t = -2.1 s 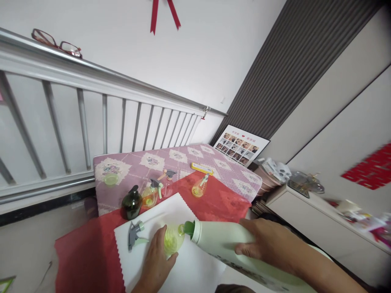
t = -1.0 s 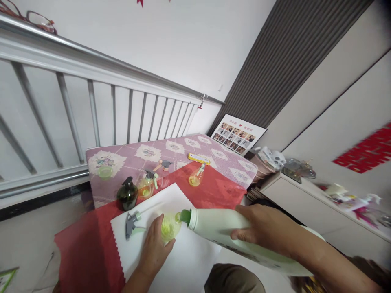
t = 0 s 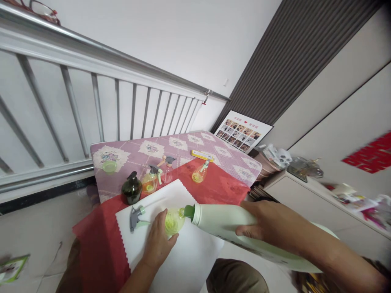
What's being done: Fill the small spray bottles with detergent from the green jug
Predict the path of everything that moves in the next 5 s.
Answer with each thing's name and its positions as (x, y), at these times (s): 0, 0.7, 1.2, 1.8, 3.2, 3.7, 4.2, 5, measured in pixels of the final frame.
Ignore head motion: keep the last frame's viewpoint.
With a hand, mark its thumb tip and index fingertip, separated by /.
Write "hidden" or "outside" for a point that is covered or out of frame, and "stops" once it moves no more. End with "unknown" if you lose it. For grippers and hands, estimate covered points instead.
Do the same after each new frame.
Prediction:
pale green detergent jug: (244, 230) (239, 232) (201, 190) (196, 194) (201, 196) stops
yellow-green ribbed spray bottle: (173, 222) (173, 222) (172, 223) (169, 221) hidden hidden (178, 230) (180, 232)
grey and green spray head: (136, 218) (136, 218) (136, 218) (136, 218) (136, 218) (174, 217) (248, 215) (209, 203)
right hand: (238, 227)/(244, 220) (244, 219)/(237, 212) (212, 193)/(212, 192) (203, 207)/(204, 207) (148, 216)/(141, 213) unknown

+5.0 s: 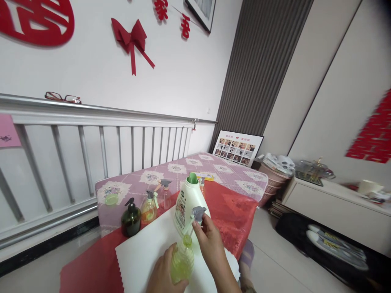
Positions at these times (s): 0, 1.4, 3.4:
grey and green spray head: (198, 215) (191, 234) (187, 234)
right hand: (193, 219)/(191, 214) (189, 245)/(180, 235) (183, 245)/(186, 239)

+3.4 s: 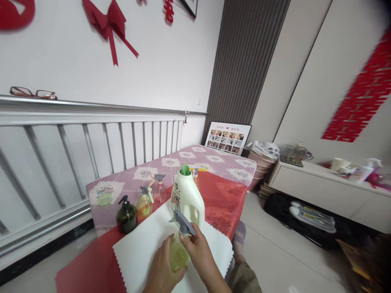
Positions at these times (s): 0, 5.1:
yellow-green ribbed spray bottle: (179, 253) (208, 191)
grey and green spray head: (183, 224) (211, 178)

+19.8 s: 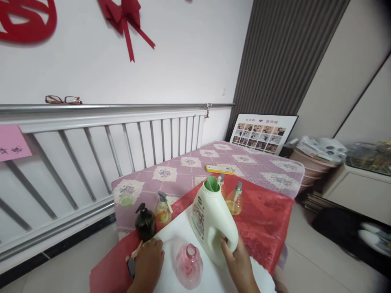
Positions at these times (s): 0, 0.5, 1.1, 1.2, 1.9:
grey and pink spray head: (131, 265) (139, 262) (148, 259) stops

